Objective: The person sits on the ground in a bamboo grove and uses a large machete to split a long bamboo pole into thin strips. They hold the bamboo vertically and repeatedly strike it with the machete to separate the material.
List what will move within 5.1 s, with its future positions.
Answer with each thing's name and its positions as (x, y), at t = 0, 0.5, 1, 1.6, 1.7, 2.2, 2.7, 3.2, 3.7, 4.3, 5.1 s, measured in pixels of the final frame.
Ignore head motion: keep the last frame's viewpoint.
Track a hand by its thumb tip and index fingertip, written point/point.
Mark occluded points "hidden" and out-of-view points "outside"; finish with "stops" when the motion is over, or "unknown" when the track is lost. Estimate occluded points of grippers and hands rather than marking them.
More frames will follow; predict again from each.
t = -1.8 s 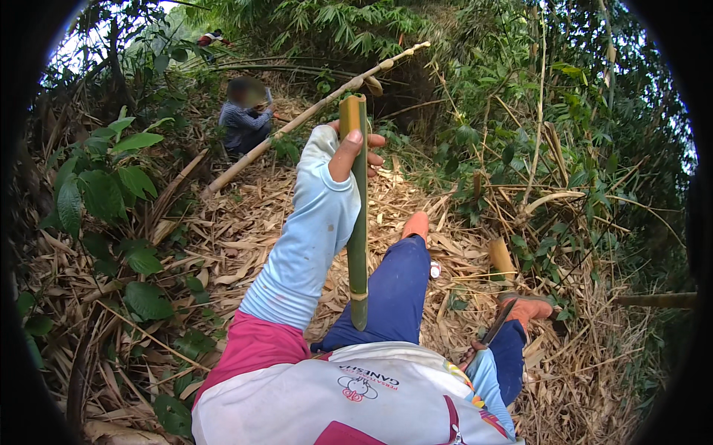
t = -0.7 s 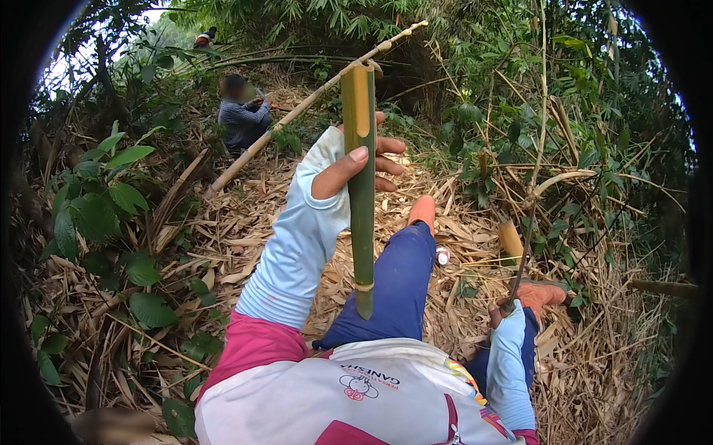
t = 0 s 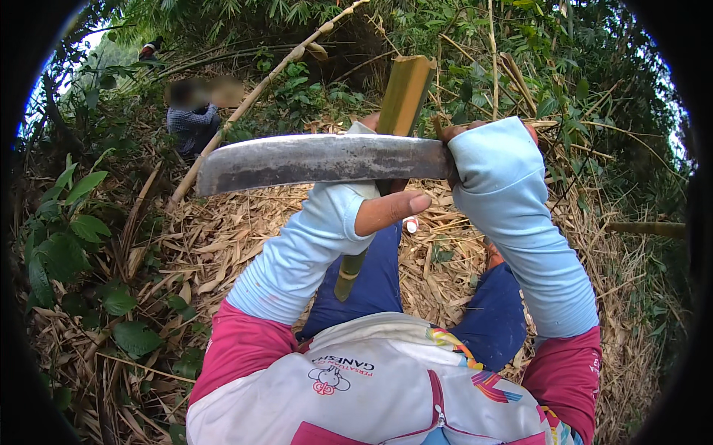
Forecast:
short green bamboo tube: (387, 187) (384, 188) (384, 188) (381, 181) (379, 178) (378, 170) (366, 158) (369, 156) (339, 162) (388, 181) (382, 171)
large steel machete: (334, 159) (342, 167) (342, 167) (338, 154) (336, 152) (329, 142) (316, 120) (333, 120) (580, 41) (340, 146) (336, 143)
left hand: (432, 201)/(418, 134) (433, 196)/(405, 121) (436, 189)/(413, 131) (433, 175)/(416, 138) (431, 173)/(414, 140) (419, 162)/(404, 142) (406, 146)/(391, 130) (409, 139)/(392, 122) (373, 141)/(347, 121) (435, 187)/(418, 145) (427, 167)/(411, 141)
right hand: (459, 161)/(460, 156) (469, 164)/(465, 156) (468, 164)/(465, 153) (459, 157)/(454, 149) (459, 157)/(454, 149) (449, 154)/(442, 141) (439, 146)/(431, 132) (447, 124)/(442, 117) (563, 97)/(571, 96) (460, 163)/(457, 155) (458, 153)/(450, 143)

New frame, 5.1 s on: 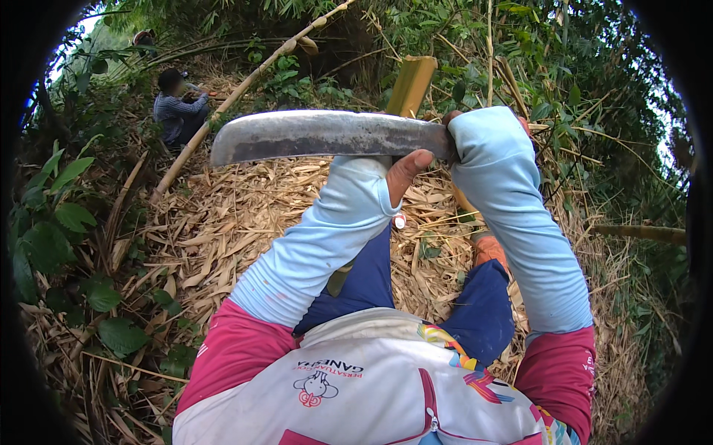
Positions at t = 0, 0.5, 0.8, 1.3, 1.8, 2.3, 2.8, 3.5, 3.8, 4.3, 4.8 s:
short green bamboo tube: (390, 162) (388, 152) (377, 139) (393, 141) (389, 147) (404, 162) (406, 158) (387, 140) (395, 146) (395, 164) (406, 172)
large steel machete: (339, 133) (337, 115) (334, 103) (543, 14) (388, 100) (360, 140) (360, 130) (349, 102) (531, 17) (372, 130) (353, 142)
left hand: (436, 160)/(418, 135) (431, 143)/(413, 128) (421, 126)/(403, 117) (423, 135)/(390, 122) (433, 152)/(409, 125) (442, 160)/(432, 139) (445, 156)/(426, 135) (433, 128)/(411, 110) (450, 146)/(415, 120) (442, 167)/(422, 131) (447, 171)/(434, 143)
right hand: (461, 150)/(453, 140) (453, 137)/(448, 128) (445, 121)/(440, 113) (549, 69)/(552, 65) (480, 142)/(481, 136) (468, 160)/(464, 154) (474, 156)/(467, 146) (465, 136)/(459, 123) (562, 80)/(564, 72) (473, 166)/(474, 158) (471, 164)/(467, 154)

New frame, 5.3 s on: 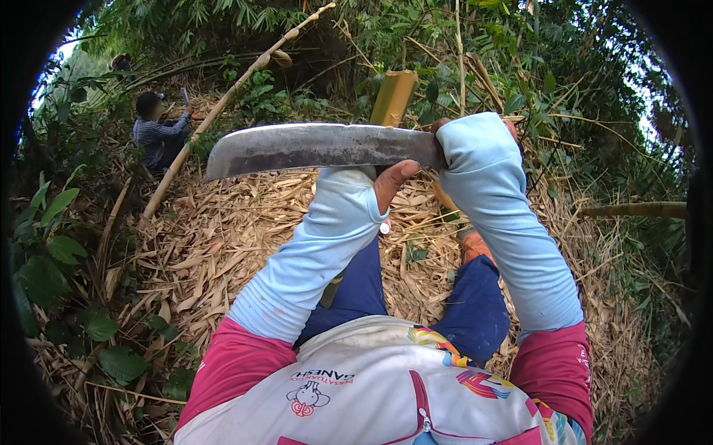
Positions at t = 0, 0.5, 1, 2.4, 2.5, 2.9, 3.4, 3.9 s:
short green bamboo tube: (378, 171) (366, 152) (354, 156) (285, 192) (287, 191) (296, 182) (327, 175) (375, 165)
large steel machete: (331, 146) (331, 129) (539, 25) (457, 246) (458, 246) (462, 247) (479, 257) (484, 263)
left hand: (418, 166)/(401, 142) (409, 145)/(384, 126) (394, 145)/(368, 133) (262, 58)/(288, 86) (264, 60)/(288, 85) (261, 53)/(287, 46) (308, 36)/(317, 44) (392, 82)/(393, 86)
right hand: (446, 155)/(443, 146) (443, 135)/(437, 127) (544, 95)/(551, 90) (447, 279)/(451, 281) (447, 279)/(451, 281) (447, 284)/(450, 286) (449, 289)/(452, 290) (451, 294)/(456, 296)

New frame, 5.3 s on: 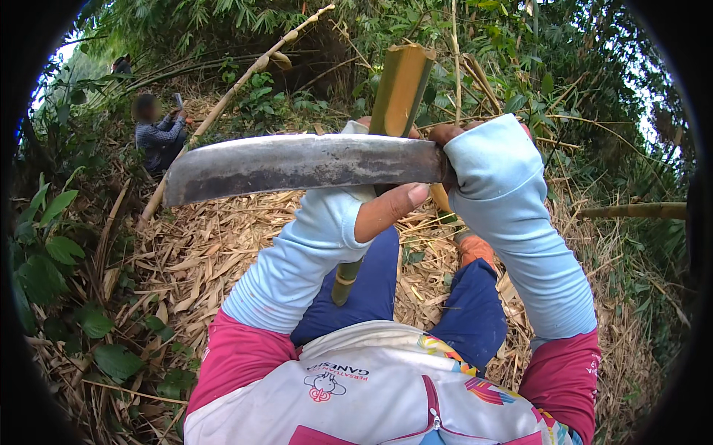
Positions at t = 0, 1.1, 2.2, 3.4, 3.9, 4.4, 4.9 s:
short green bamboo tube: (379, 189) (381, 197) (388, 203) (377, 188) (389, 166) (399, 162) (404, 164)
large steel machete: (315, 161) (315, 171) (335, 179) (339, 161) (363, 135) (584, 25) (411, 115)
left hand: (428, 199)/(406, 132) (436, 197)/(407, 137) (452, 196)/(428, 157) (439, 184)/(409, 141) (441, 158)/(410, 159) (466, 165)/(424, 137) (455, 173)/(426, 128)
right hand: (450, 162)/(445, 151) (452, 165)/(446, 155) (466, 153)/(470, 149) (481, 154)/(476, 139) (498, 134)/(493, 123) (608, 85)/(602, 79) (510, 169)/(510, 159)

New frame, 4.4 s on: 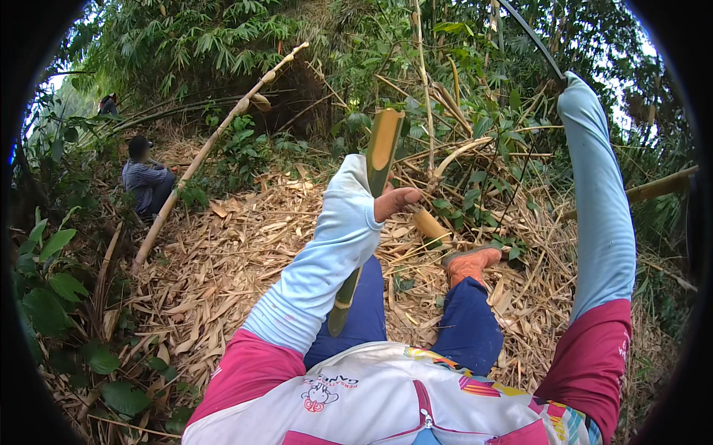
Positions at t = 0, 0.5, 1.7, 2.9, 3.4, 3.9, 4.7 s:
short green bamboo tube: (371, 200) (376, 202) (372, 222) (370, 213) (359, 205) (362, 209) (370, 217)
large steel machete: (533, 36) (379, 155) (330, 202) (332, 190) (351, 143) (416, 90) (327, 195)
left hand: (429, 195)/(391, 175) (420, 203)/(392, 167) (414, 217)/(388, 181) (415, 205)/(398, 189) (408, 199)/(378, 183) (408, 215)/(373, 175) (407, 210)/(383, 180)
right hand: (562, 88)/(556, 83) (474, 189)/(472, 181) (427, 206)/(429, 188) (447, 188)/(445, 177) (468, 145)/(464, 138) (493, 157)/(492, 138) (433, 198)/(430, 188)

